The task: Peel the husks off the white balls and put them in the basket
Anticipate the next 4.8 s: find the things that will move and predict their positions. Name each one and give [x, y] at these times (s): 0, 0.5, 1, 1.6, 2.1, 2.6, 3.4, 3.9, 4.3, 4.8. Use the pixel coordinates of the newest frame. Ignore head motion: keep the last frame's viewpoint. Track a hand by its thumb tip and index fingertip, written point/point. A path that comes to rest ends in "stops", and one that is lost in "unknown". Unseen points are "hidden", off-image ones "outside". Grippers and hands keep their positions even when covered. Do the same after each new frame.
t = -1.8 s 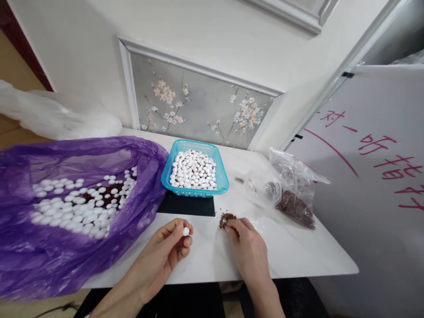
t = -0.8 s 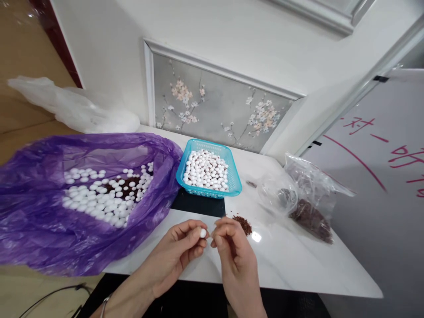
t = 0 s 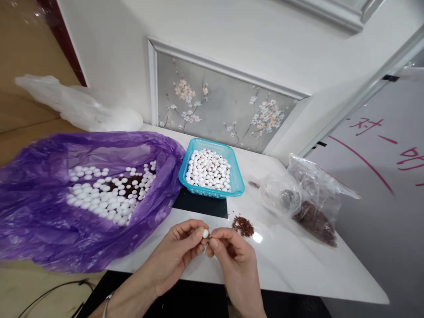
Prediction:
white ball: [205, 233] [206, 234] [207, 235] [206, 235] [206, 234] [203, 215] hidden hidden hidden hidden
white ball: hidden hidden hidden hidden hidden hidden hidden [146, 194] [212, 233] [209, 234]
left hand: [207, 229]/[208, 235] [207, 231]/[208, 234] [208, 231]/[209, 234] [208, 232]/[209, 233] [209, 230]/[210, 232] [206, 218]/[208, 213] [117, 189]/[121, 185] [147, 196]/[149, 190] [214, 233]/[217, 229] [212, 233]/[215, 230]
right hand: [212, 238]/[209, 242] [212, 238]/[209, 243] [211, 239]/[210, 243] [213, 235]/[209, 246] [213, 231]/[216, 232] [216, 241]/[211, 244] [207, 251]/[202, 253] [243, 234]/[236, 233] stops

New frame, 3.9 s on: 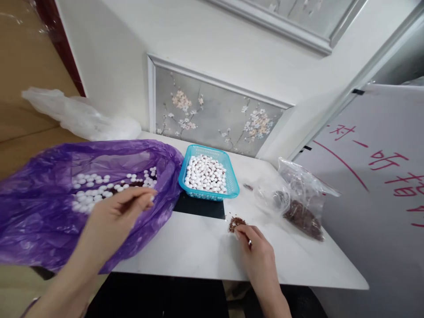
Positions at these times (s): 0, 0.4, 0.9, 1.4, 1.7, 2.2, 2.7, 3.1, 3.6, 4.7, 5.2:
white ball: [152, 198] [213, 231] [210, 233] [207, 233] [207, 234] [207, 235] [208, 234] [204, 230] [205, 233] hidden hidden
left hand: [154, 199]/[154, 194] [214, 231]/[216, 227] [212, 231]/[215, 229] [208, 229]/[211, 231] [208, 229]/[211, 232] [210, 232]/[210, 232] [210, 233]/[212, 237] [209, 234]/[208, 229] [209, 236]/[210, 230] [133, 207]/[145, 206] [184, 220]/[187, 222]
right hand: [240, 232]/[234, 232] [243, 229]/[236, 230] [241, 230]/[236, 231] [219, 234]/[216, 244] [215, 233]/[214, 244] [215, 235]/[212, 243] [210, 231]/[214, 232] [247, 226]/[243, 222] [235, 228]/[230, 229] [240, 233]/[236, 231] [212, 233]/[209, 236]

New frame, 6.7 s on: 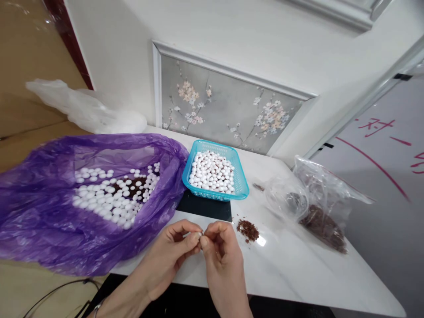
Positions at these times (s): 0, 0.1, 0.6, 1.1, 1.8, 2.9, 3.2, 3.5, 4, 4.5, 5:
white ball: [199, 236] [199, 233] [193, 216] hidden hidden hidden hidden hidden hidden hidden hidden
white ball: hidden hidden hidden hidden hidden [184, 237] [188, 237] [190, 239] [192, 240] [193, 239] [193, 227]
left hand: [201, 234]/[199, 234] [200, 232]/[199, 234] [196, 220]/[196, 214] [219, 181]/[211, 161] [125, 209]/[133, 208] [184, 230]/[191, 231] [187, 236]/[191, 230] [191, 237]/[193, 238] [193, 239]/[191, 237] [193, 238]/[191, 238] [195, 228]/[192, 222]
right hand: [205, 236]/[206, 238] [205, 234]/[207, 235] [266, 237]/[263, 231] [252, 238]/[245, 238] [226, 240]/[223, 241] [207, 247]/[203, 251] [205, 245]/[201, 250] [204, 244]/[198, 253] [204, 246]/[198, 254] [201, 239]/[202, 239] [262, 231]/[262, 223]

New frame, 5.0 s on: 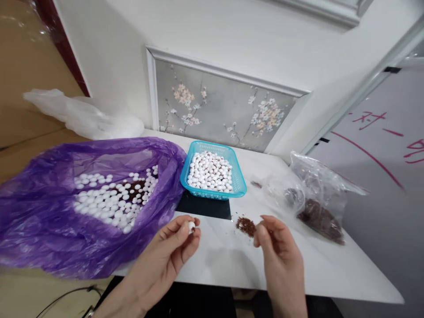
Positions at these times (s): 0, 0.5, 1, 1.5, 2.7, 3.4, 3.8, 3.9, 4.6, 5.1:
left hand: [194, 228]/[191, 223] [205, 175]/[209, 169] [122, 196]/[133, 194] [127, 195]/[130, 192] [216, 231]/[220, 229] [215, 231]/[218, 231] [215, 233]/[217, 235] [215, 233]/[217, 235] [217, 236]/[217, 237] [216, 235]/[218, 239]
right hand: [260, 228]/[260, 220] [253, 233]/[246, 227] [244, 236]/[239, 233] [248, 232]/[244, 231] [249, 235]/[245, 234] [227, 242]/[224, 247] [219, 240]/[218, 244] [219, 241]/[217, 247] [216, 241]/[218, 244] [218, 236]/[222, 236]

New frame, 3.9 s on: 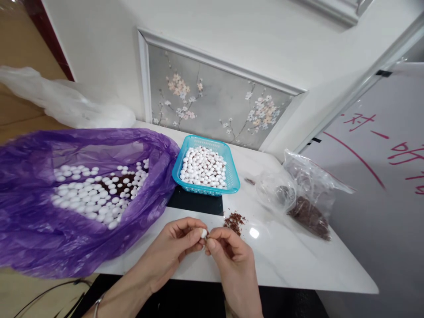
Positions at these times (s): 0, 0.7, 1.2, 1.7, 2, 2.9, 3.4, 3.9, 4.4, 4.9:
white ball: [203, 233] [203, 235] [202, 235] [199, 228] [199, 187] hidden hidden hidden hidden hidden
white ball: hidden hidden hidden hidden hidden hidden [169, 226] [193, 231] stops
left hand: [206, 230]/[208, 232] [207, 233]/[207, 233] [206, 231]/[208, 236] [204, 232]/[203, 225] [206, 192]/[205, 182] unknown
right hand: [209, 238]/[207, 243] [207, 237]/[208, 241] [209, 233]/[212, 233] [244, 237]/[241, 235] [233, 237]/[226, 233] [241, 238]/[239, 234] [212, 240]/[208, 238] [211, 238]/[209, 240] [203, 236]/[201, 239] [201, 235]/[200, 246]

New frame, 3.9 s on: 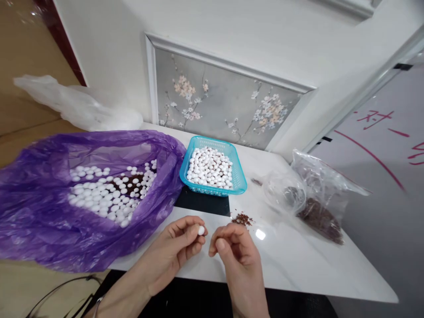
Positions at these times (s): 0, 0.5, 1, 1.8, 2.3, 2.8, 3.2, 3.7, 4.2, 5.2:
white ball: [201, 231] [202, 232] [202, 233] [203, 235] [200, 229] [215, 163] hidden hidden hidden hidden
white ball: hidden hidden hidden hidden hidden hidden hidden hidden [148, 196] [207, 239]
left hand: [201, 228]/[204, 226] [202, 229]/[205, 229] [203, 231]/[206, 235] [205, 235]/[205, 233] [200, 227]/[202, 223] [222, 172]/[219, 160] [152, 171]/[156, 162] [131, 209]/[139, 208] [150, 200]/[151, 195] [211, 232]/[213, 234]
right hand: [219, 238]/[217, 240] [211, 236]/[208, 238] [209, 235]/[208, 245] [208, 233]/[211, 237] [245, 229]/[242, 225] [251, 236]/[246, 232] [251, 236]/[246, 233] [239, 236]/[231, 234] [240, 236]/[235, 235] [232, 246]/[225, 245]

